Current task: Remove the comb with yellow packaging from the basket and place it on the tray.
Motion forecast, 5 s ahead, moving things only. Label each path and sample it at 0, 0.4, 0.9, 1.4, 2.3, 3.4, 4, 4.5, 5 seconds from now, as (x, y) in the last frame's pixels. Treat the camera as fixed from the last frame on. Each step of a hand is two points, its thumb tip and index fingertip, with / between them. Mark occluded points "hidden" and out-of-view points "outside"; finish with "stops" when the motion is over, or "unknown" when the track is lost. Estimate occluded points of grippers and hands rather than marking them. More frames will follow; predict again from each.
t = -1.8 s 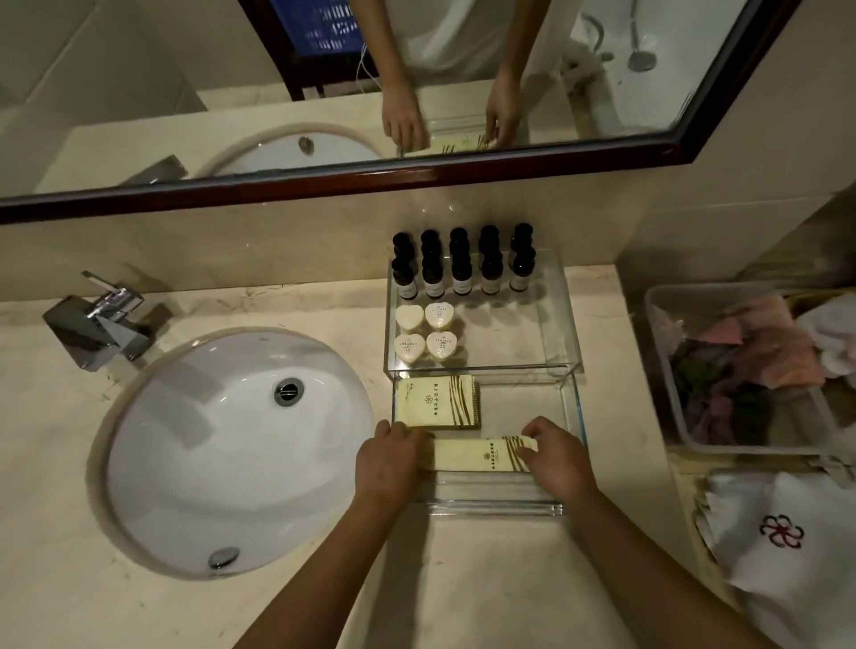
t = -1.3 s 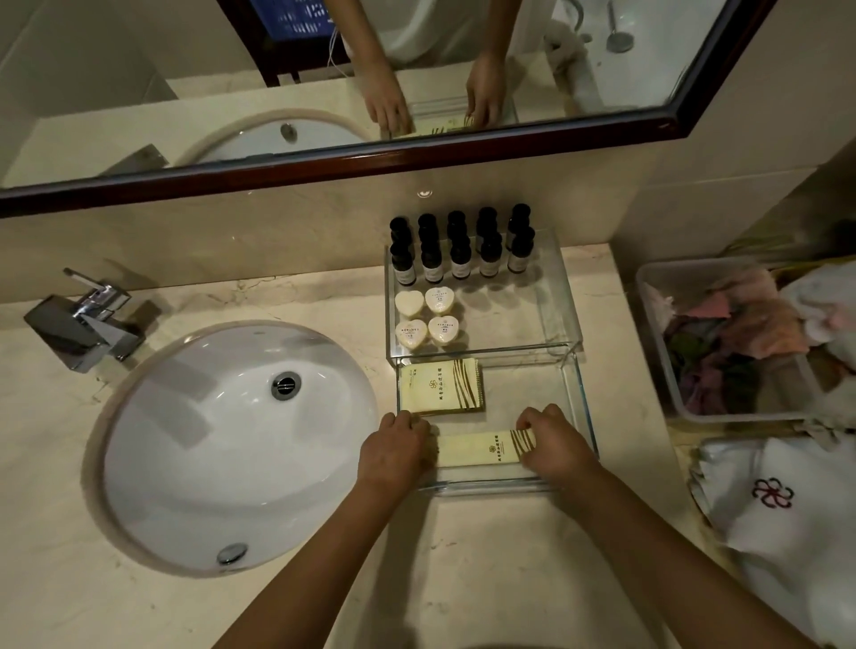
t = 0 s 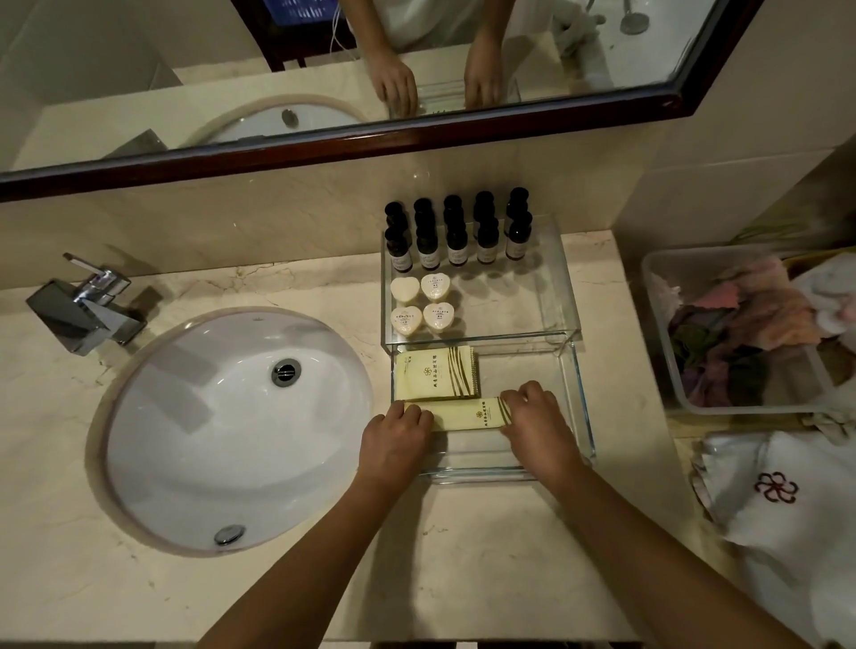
long yellow comb packet: (461, 415) (462, 415) (466, 426) (429, 559) hidden hidden hidden hidden hidden
left hand: (410, 479)/(414, 451) (407, 471)/(414, 447) (356, 500)/(365, 483) outside unknown
right hand: (501, 421)/(499, 391) (498, 418)/(500, 390) (510, 419)/(517, 373) (148, 637)/(151, 596) unknown

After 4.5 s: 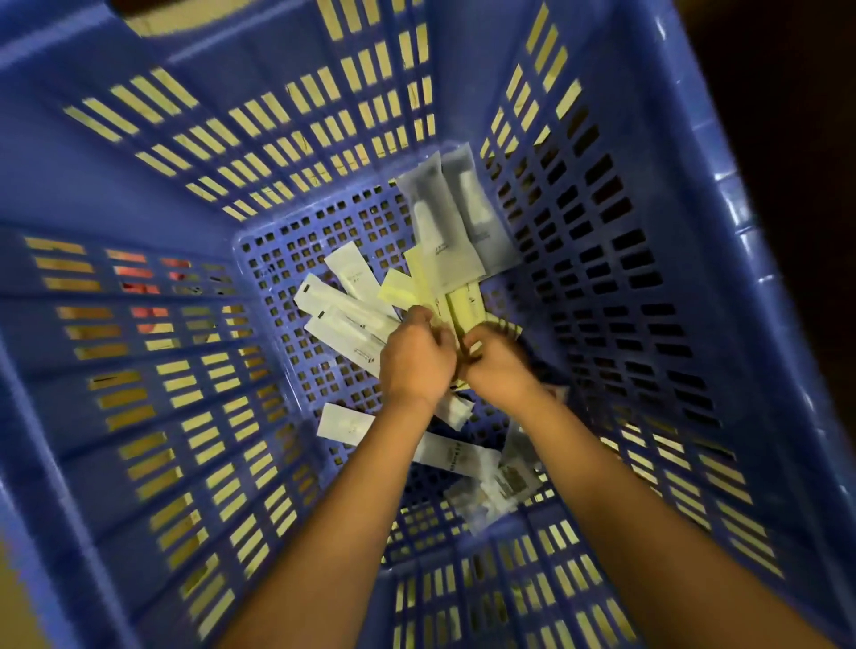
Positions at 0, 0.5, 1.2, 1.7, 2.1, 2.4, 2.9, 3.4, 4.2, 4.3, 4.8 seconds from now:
long yellow comb packet: (431, 294) (418, 352) (418, 386) (438, 391) (416, 450) outside hidden hidden hidden hidden hidden
long yellow comb packet: (465, 305) (465, 305) (456, 305) (477, 383) hidden hidden hidden hidden hidden hidden hidden
left hand: (440, 317)/(430, 309) (430, 370)/(427, 357) (415, 398)/(424, 390) (436, 402)/(444, 390) (431, 459)/(419, 474) (372, 634)/(388, 617) unknown
right hand: (459, 371)/(457, 358) (443, 380)/(444, 379) (462, 346)/(471, 334) (477, 398)/(479, 391) (508, 496)/(547, 512) unknown

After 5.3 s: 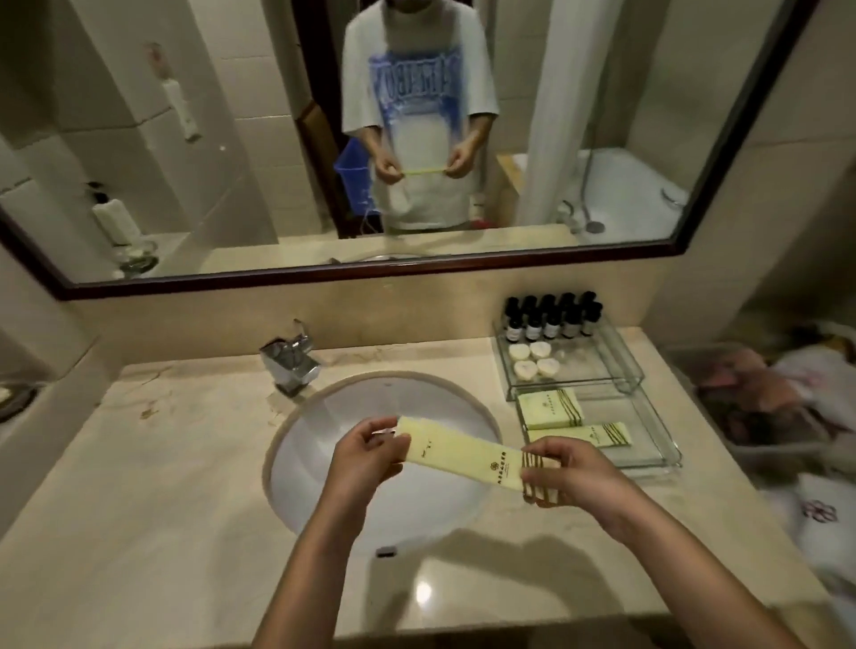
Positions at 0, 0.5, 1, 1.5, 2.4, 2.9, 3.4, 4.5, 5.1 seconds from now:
long yellow comb packet: (475, 459) (589, 471) (604, 433) (583, 433) (578, 438) (580, 436) (570, 436) (570, 436) (581, 433)
long yellow comb packet: (475, 459) (589, 470) (604, 433) (583, 433) (578, 438) (580, 436) (570, 436) (570, 436) (581, 433)
left hand: (405, 436)/(406, 420) (530, 460)/(535, 447) (582, 446)/(564, 419) (558, 456)/(551, 429) (547, 463)/(541, 443) (532, 469)/(535, 443) (547, 430)/(537, 412) (546, 427)/(550, 404) (555, 462)/(556, 442)
right hand: (518, 476)/(514, 458) (636, 495)/(628, 451) (642, 443)/(624, 421) (617, 439)/(608, 419) (614, 444)/(603, 424) (619, 445)/(615, 415) (578, 415)/(582, 392) (579, 425)/(566, 398) (622, 429)/(615, 426)

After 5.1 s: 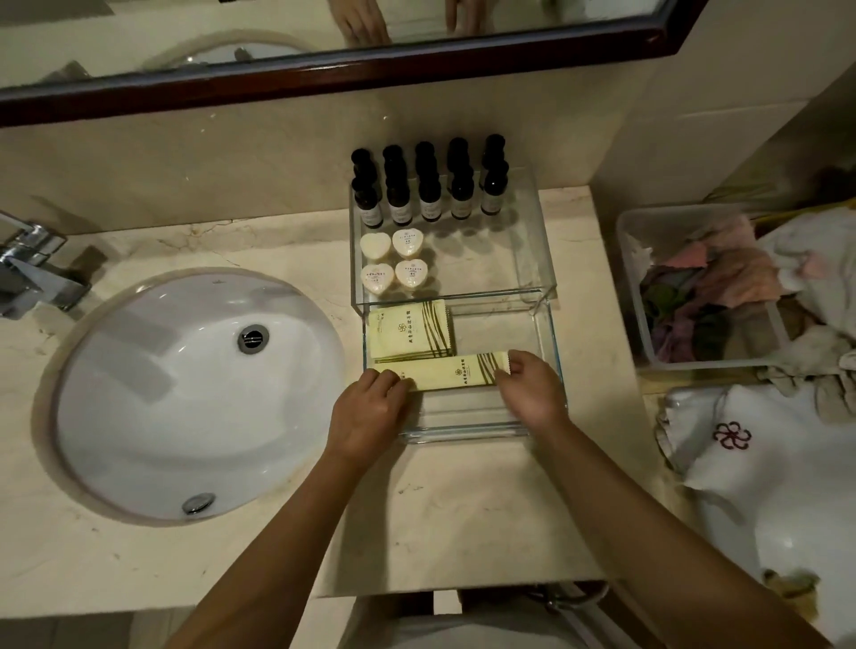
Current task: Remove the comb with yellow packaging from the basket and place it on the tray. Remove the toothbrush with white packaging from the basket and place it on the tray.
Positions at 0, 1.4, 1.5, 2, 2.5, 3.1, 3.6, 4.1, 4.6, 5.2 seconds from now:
left hand: (402, 409)/(404, 387) outside outside outside outside outside outside outside outside outside
right hand: (498, 369)/(496, 358) outside outside outside outside outside outside outside outside outside

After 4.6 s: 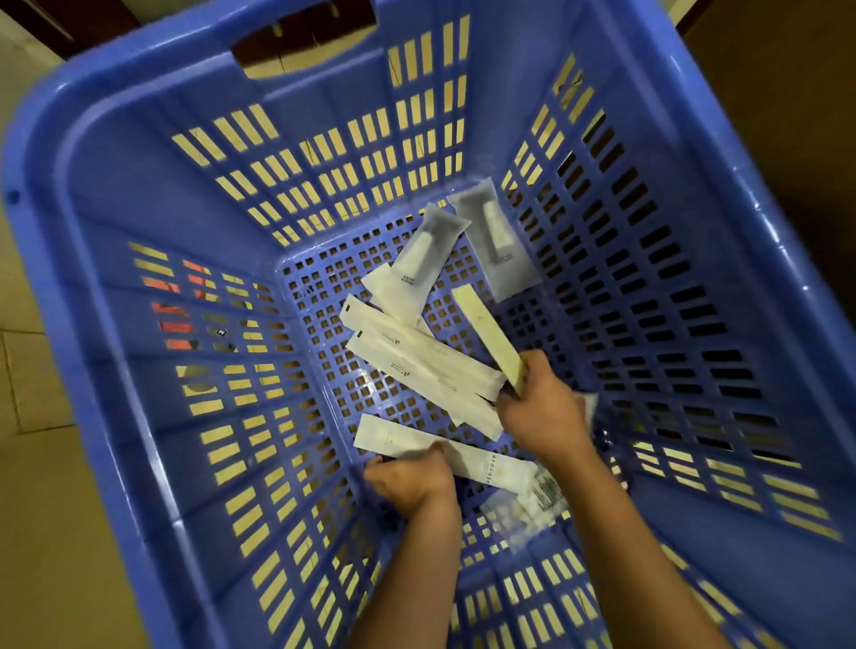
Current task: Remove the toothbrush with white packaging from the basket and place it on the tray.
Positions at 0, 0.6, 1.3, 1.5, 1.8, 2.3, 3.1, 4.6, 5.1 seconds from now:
long yellow comb packet: (492, 340) (494, 414) hidden hidden hidden hidden hidden hidden hidden
left hand: (443, 436)/(389, 454) (432, 437)/(418, 430) unknown
right hand: (498, 387)/(505, 366) (510, 446)/(512, 443) unknown

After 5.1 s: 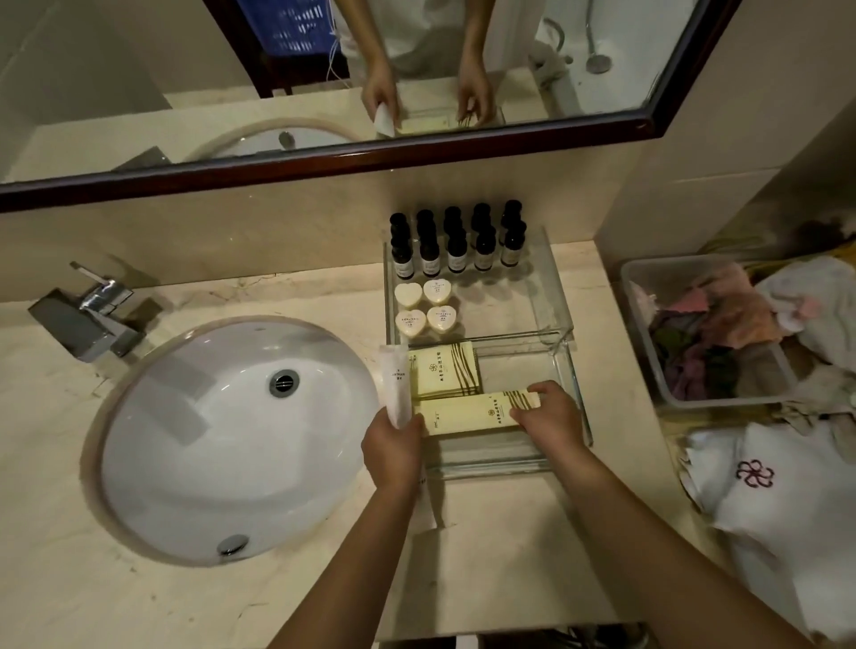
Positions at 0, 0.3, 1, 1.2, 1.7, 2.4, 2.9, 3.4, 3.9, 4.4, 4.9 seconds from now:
long yellow comb packet: (476, 412) (472, 408) (471, 409) (466, 410) (463, 408) (453, 409) (474, 409) stops
long white toothbrush packet: (400, 415) (400, 410) (404, 423) (403, 426) (399, 428) (383, 431) (469, 434) (499, 442) (493, 436) (486, 436) (482, 438)
left hand: (413, 409)/(406, 412) (409, 406)/(408, 420) (419, 414)/(416, 419) (418, 414)/(415, 418) (410, 416)/(409, 420) (395, 413)/(388, 411) (413, 397)/(411, 393) (427, 436)/(424, 431) (414, 430)/(416, 417) (435, 439)/(431, 419) (431, 440)/(430, 442)
right hand: (508, 411)/(523, 388) (504, 408)/(530, 390) (487, 426)/(522, 375) (499, 421)/(506, 387) (492, 418)/(505, 381) (467, 422)/(491, 374) (506, 454)/(504, 439) (570, 425)/(567, 394) (558, 432)/(557, 406) (537, 432)/(540, 405) (535, 433)/(536, 404)

